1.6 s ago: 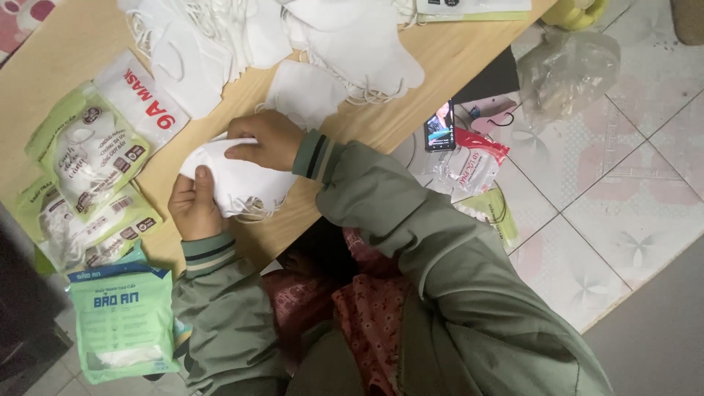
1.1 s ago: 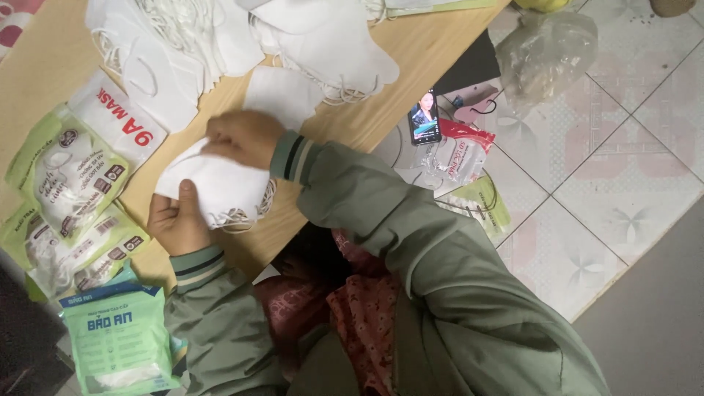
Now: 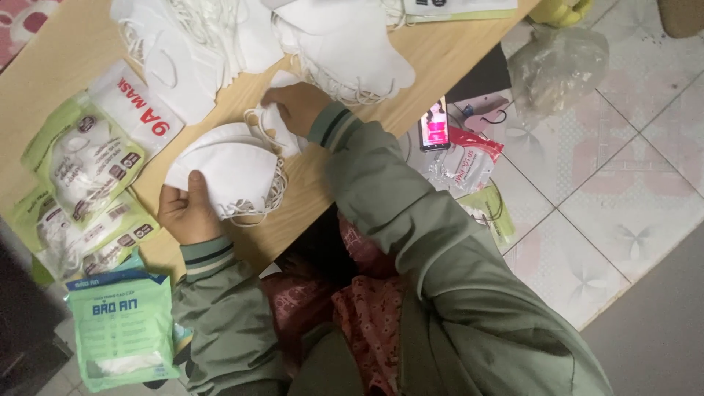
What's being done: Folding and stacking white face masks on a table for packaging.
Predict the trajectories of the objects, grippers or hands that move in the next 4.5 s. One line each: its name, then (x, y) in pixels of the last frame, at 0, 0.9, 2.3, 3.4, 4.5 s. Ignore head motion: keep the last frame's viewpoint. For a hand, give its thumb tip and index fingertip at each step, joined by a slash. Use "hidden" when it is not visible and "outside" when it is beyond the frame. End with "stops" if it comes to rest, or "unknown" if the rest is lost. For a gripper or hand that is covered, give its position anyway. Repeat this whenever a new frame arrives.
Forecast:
white face mask: (283, 116) (244, 169) hidden hidden hidden
white face mask: hidden (268, 105) (268, 105) (273, 107) (262, 82)
right hand: (280, 102)/(263, 104) (237, 137)/(228, 131) (296, 88)/(285, 64) (302, 101)/(295, 88) (265, 90)/(251, 76)

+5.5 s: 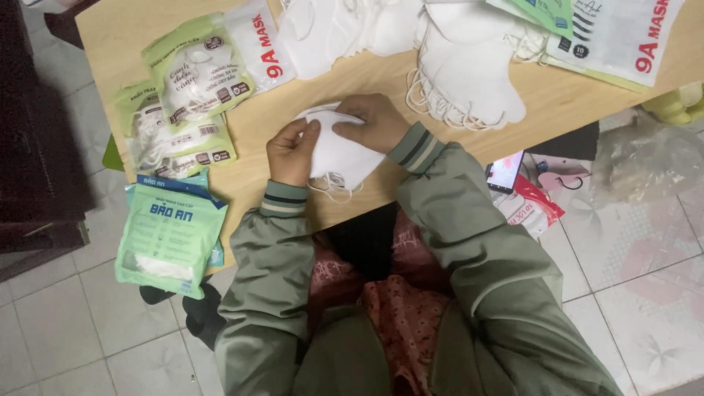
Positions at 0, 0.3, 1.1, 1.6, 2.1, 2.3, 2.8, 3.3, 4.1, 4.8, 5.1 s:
stack of white face masks: (336, 152) (331, 139) (373, 132) (408, 84) (383, 85) (349, 88) stops
white face mask: (343, 145) (332, 132) (280, 123) (317, 131) (316, 129) (314, 130) (311, 128) (306, 126) hidden hidden hidden
white face mask: hidden hidden hidden hidden hidden hidden (382, 63) (359, 80) (322, 129) hidden hidden
left hand: (315, 123)/(313, 120) (301, 120)/(299, 120) (254, 125)/(254, 134) (284, 117)/(277, 117) (282, 115)/(287, 106) (280, 116)/(283, 105) (284, 115)/(288, 105) (278, 114)/(280, 103) (283, 112)/(287, 103) (280, 112)/(285, 103) (278, 112)/(281, 101)
right hand: (333, 123)/(332, 115) (357, 88)/(355, 92) (340, 158)/(333, 139) (380, 109)/(377, 75) (388, 70)/(404, 31) (397, 65)/(408, 22) (390, 67)/(394, 32) (371, 52)/(372, 52) (325, 106)/(323, 104) (378, 73)/(396, 38) (405, 47)/(399, 41)

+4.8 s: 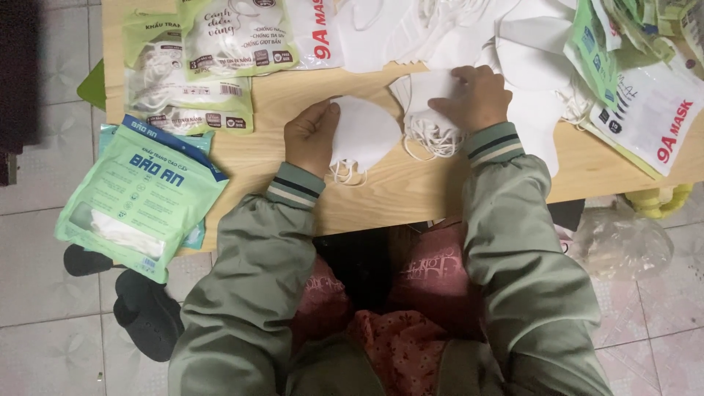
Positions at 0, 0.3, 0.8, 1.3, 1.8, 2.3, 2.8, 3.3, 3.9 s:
white face mask: (433, 93) (432, 92) (398, 122) (369, 133) hidden hidden hidden hidden hidden
white face mask: hidden hidden hidden hidden hidden (425, 94) (422, 101) (372, 136) (367, 138)
left hand: (335, 108)/(340, 100) (333, 107)/(337, 97) (331, 104)/(333, 94) (342, 105)/(342, 95) (339, 111)/(341, 97) (332, 109)/(334, 95) (331, 107)/(333, 94) (342, 107)/(342, 97) (351, 114)/(347, 101)
right hand: (429, 100)/(452, 74) (462, 85)/(454, 78) (411, 103)/(406, 96) (370, 115)/(372, 117) (402, 90)/(399, 91) (425, 102)/(442, 81) (439, 80)/(444, 78) (382, 114)/(381, 108) (367, 116)/(369, 115)

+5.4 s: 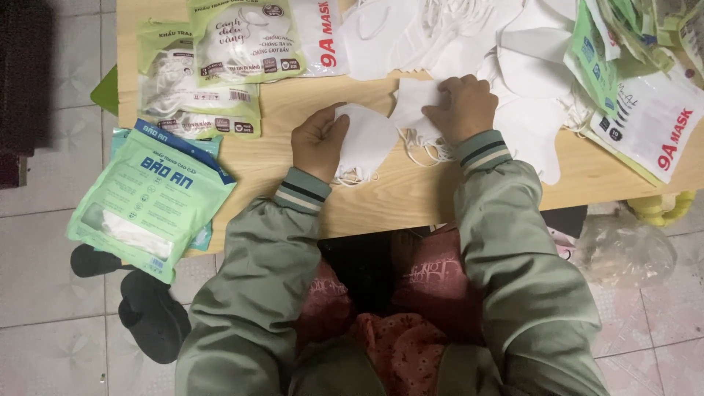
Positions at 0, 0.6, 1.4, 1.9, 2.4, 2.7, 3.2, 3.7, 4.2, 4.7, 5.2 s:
small stack of white face masks: (363, 141) (362, 139) (359, 135) (349, 137) (360, 143) (363, 143) (362, 132) stops
white face mask: (418, 105) (418, 106) (419, 106) (395, 126) (374, 138) (368, 140) hidden hidden hidden hidden hidden
right hand: (431, 110)/(443, 90) (437, 96)/(438, 86) (431, 90)/(436, 90) (404, 112)/(407, 104) (373, 121)/(375, 121) (370, 125)/(372, 125) (419, 98)/(420, 87) (422, 112)/(461, 66) (423, 112)/(449, 79) (427, 114)/(460, 71) (425, 116)/(462, 71)

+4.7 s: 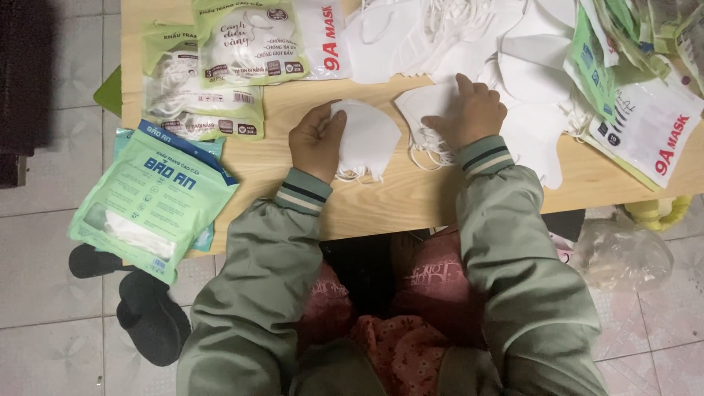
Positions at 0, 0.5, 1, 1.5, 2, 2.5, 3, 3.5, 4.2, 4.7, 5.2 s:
white face mask: hidden hidden hidden (427, 108) (427, 108) (422, 111) (418, 107) (406, 126) (380, 129) (366, 142) hidden
left hand: (339, 113)/(338, 103) (340, 114)/(339, 103) (340, 114)/(339, 103) (340, 114)/(339, 104) (339, 114)/(338, 104) (340, 114)/(339, 104) (339, 114)/(338, 104) (339, 114)/(337, 104) (343, 114)/(342, 105) (334, 120)/(332, 114) (359, 125)/(357, 105)
right hand: (428, 120)/(461, 78) (426, 121)/(462, 77) (428, 124)/(461, 84) (426, 124)/(453, 99) (426, 122)/(447, 102) (430, 125)/(435, 102) (410, 120)/(431, 95) (392, 140)/(389, 118) (374, 120)/(380, 122) (358, 154)/(388, 106) (348, 153)/(370, 116)

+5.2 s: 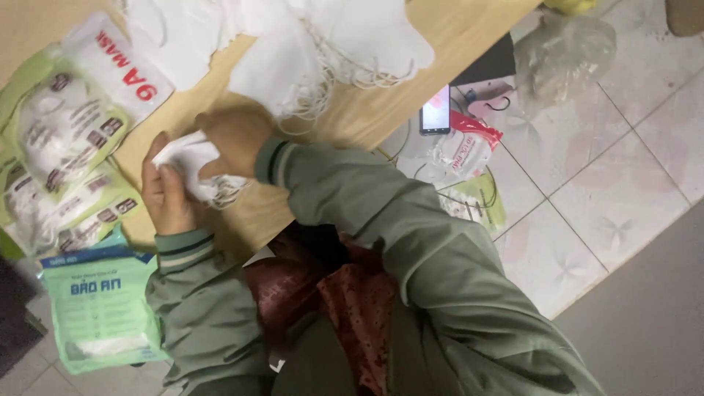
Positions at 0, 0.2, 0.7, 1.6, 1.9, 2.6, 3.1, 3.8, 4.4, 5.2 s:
small stack of white face masks: (196, 165) (198, 166) (211, 162) (221, 166) (206, 170) (204, 175) (205, 179) (219, 167) stops
white face mask: hidden hidden hidden (255, 81) (255, 81) (250, 92) (212, 151) hidden hidden hidden
white face mask: hidden hidden hidden hidden hidden hidden (240, 86) (240, 86) (229, 107) (209, 155)
left hand: (163, 164)/(160, 136) (192, 158)/(122, 143) (202, 148)/(198, 140) (195, 160)/(186, 150) (181, 167)/(175, 156) (184, 167)/(174, 158) (179, 160)/(187, 159) (186, 164)/(197, 158) (181, 165)/(188, 162) (180, 168)/(185, 157)
right hand: (199, 178)/(193, 128) (202, 174)/(206, 141) (208, 176)/(210, 132) (268, 112)/(264, 69) (276, 100)/(269, 57) (265, 82)/(271, 79) (211, 137)/(220, 139) (282, 75)/(277, 20) (240, 78)/(242, 72) (232, 77)/(234, 58)

